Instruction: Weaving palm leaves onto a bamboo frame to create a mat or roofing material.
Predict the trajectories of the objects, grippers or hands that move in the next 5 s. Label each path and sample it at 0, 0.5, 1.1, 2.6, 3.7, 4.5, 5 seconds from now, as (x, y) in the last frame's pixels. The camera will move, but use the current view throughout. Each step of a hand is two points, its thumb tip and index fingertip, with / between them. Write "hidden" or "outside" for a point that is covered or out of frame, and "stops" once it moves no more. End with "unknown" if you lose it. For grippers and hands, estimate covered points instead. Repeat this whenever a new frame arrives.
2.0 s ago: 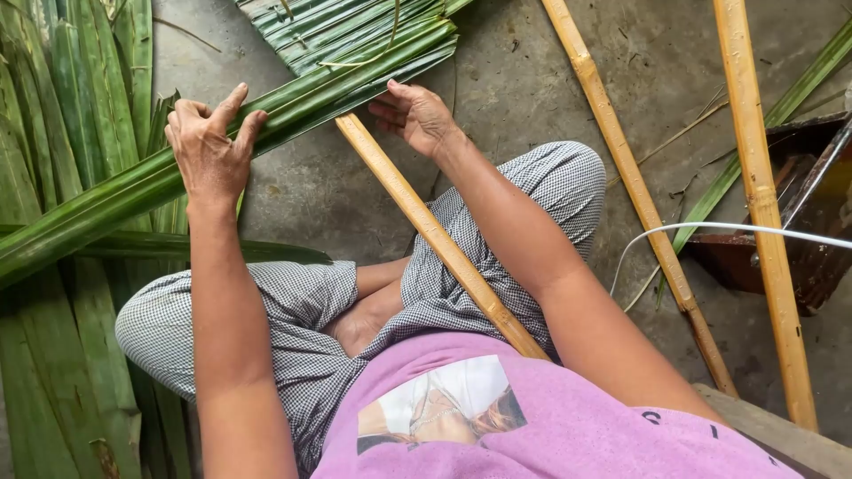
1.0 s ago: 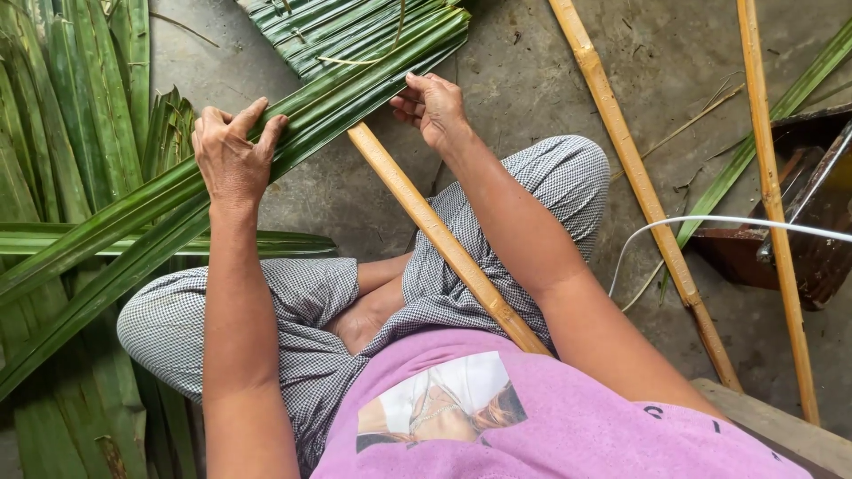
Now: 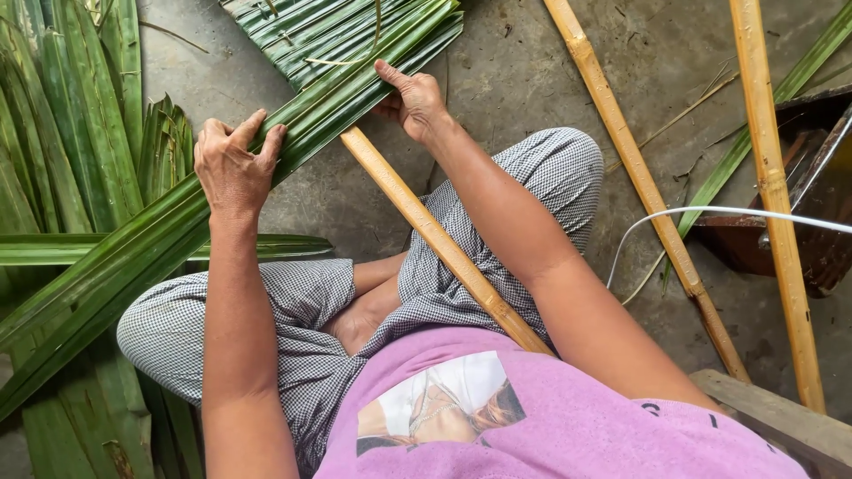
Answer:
bunch of long green palm leaves: (277, 144) (283, 142) (304, 119) (297, 123) (325, 113) (335, 105) (336, 97)
left hand: (280, 126)/(257, 111) (283, 120)/(264, 100) (339, 133)/(309, 90) (301, 114)/(294, 106) (315, 93)/(311, 124) (321, 88)/(316, 119) (317, 84)/(320, 100)
right hand: (380, 65)/(377, 77) (390, 65)/(389, 70) (402, 56)/(401, 62) (344, 86)/(346, 93) stops

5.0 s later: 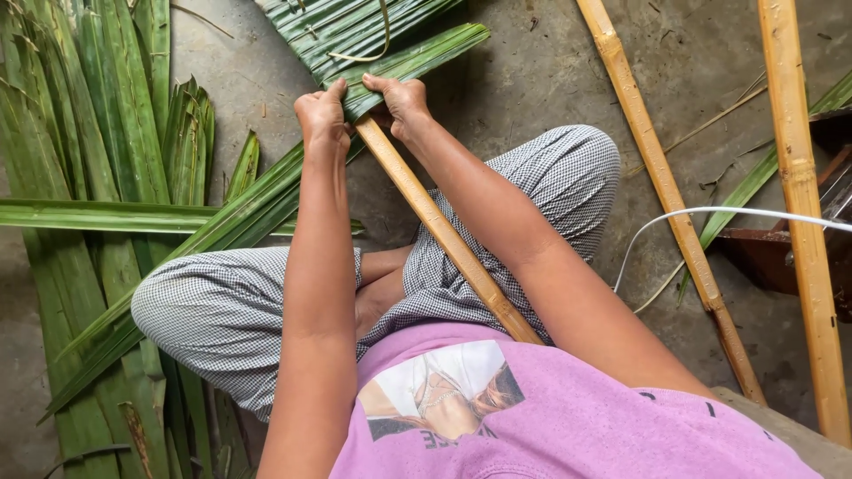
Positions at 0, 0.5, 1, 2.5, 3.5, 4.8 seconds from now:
bunch of long green palm leaves: (357, 93) (367, 77) (390, 55) (433, 49) (436, 57) (437, 82)
left hand: (338, 79)/(340, 95) (335, 72)/(336, 86) (333, 71)/(338, 74) (336, 78)/(341, 86) (339, 81)/(340, 93) (336, 87)/(338, 97)
right hand: (367, 78)/(370, 86) (395, 59)/(351, 131) (376, 62)/(403, 88) (407, 44)/(411, 62) (405, 53)/(424, 66) (415, 72)/(433, 89)

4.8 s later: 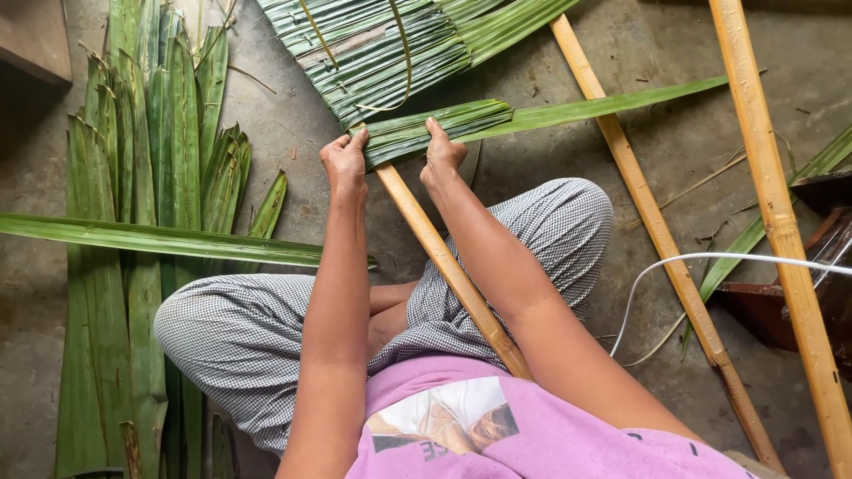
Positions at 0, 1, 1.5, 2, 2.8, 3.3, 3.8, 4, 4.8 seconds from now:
left hand: (360, 129)/(360, 137) (351, 120)/(351, 133) (330, 146)/(351, 140) (341, 147)/(355, 137) (341, 145)/(348, 140) (339, 141)/(337, 139) (341, 134)/(338, 139) (340, 134)/(340, 141) (338, 136)/(337, 146)
right hand: (430, 119)/(446, 134) (420, 102)/(434, 120) (429, 126)/(438, 139) (424, 121)/(434, 135) stops

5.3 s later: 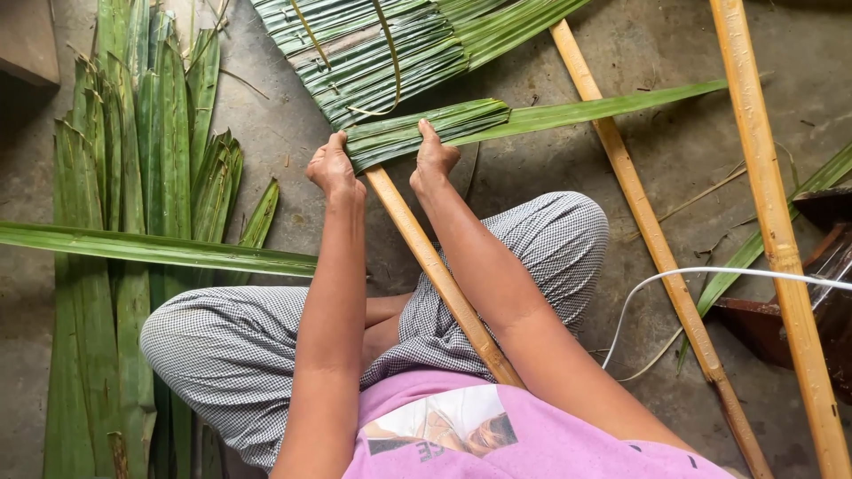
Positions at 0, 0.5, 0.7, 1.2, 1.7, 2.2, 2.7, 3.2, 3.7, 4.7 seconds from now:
bunch of long green palm leaves: (445, 125) (447, 122) (446, 123) (445, 119) (440, 116) (438, 112) (436, 110) (438, 117) (435, 115) (436, 107)
bamboo slat with stitched palm thatch: (382, 182) (382, 182) (382, 182) (380, 175) (375, 172) (374, 170) (371, 169) (374, 174) stops
left hand: (338, 133)/(337, 142) (356, 120)/(349, 131) (358, 123)/(347, 131) (362, 114)/(349, 124) (355, 111)/(353, 129) (334, 109)/(355, 133) (319, 146)/(355, 133) (349, 112)/(344, 133) (334, 112)/(340, 128) (319, 124)/(333, 122)
right hand: (421, 119)/(436, 138) (420, 119)/(435, 135) (420, 120)/(435, 137) (416, 108)/(432, 129) (418, 112)/(415, 127) (417, 108)/(413, 119) (416, 106)/(417, 119) (418, 113)/(413, 127) (409, 104)/(429, 126) (408, 107)/(420, 126)

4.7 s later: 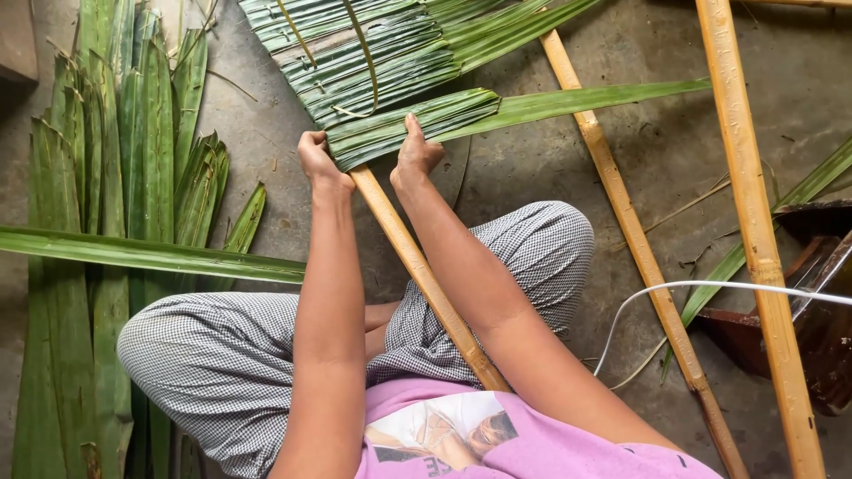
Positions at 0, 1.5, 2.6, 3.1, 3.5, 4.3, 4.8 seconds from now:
bamboo slat with stitched palm thatch: (367, 184) (368, 168) (378, 174) stops
left hand: (318, 128)/(332, 126) (324, 114)/(328, 143) (349, 163)/(364, 165) (350, 165)/(372, 160) (315, 163)/(364, 140) (342, 135)/(344, 131) (338, 129)/(336, 134)
right hand: (408, 115)/(418, 134) (414, 108)/(410, 122) (422, 116)/(431, 133) (428, 116)/(425, 126) (426, 116)/(424, 126) (420, 109)/(434, 130) (421, 107)/(441, 130)

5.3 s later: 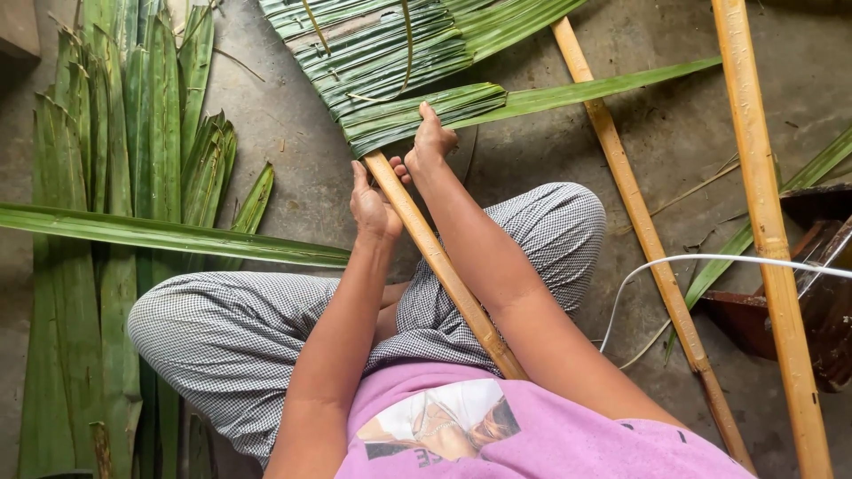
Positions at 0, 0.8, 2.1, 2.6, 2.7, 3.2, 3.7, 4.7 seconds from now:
left hand: (351, 159)/(377, 162) (345, 159)/(380, 160) (346, 156)/(378, 158) (310, 146)/(350, 140) (316, 114)/(338, 120) (342, 110)/(346, 135) (340, 109)/(351, 132) (325, 56)/(322, 43)
right hand: (421, 102)/(432, 121) (425, 99)/(421, 115) (424, 94)/(424, 117) (420, 95)/(418, 102) (418, 93)/(417, 104) (417, 91)/(415, 102) (401, 92)/(403, 107) (377, 111)/(376, 111)

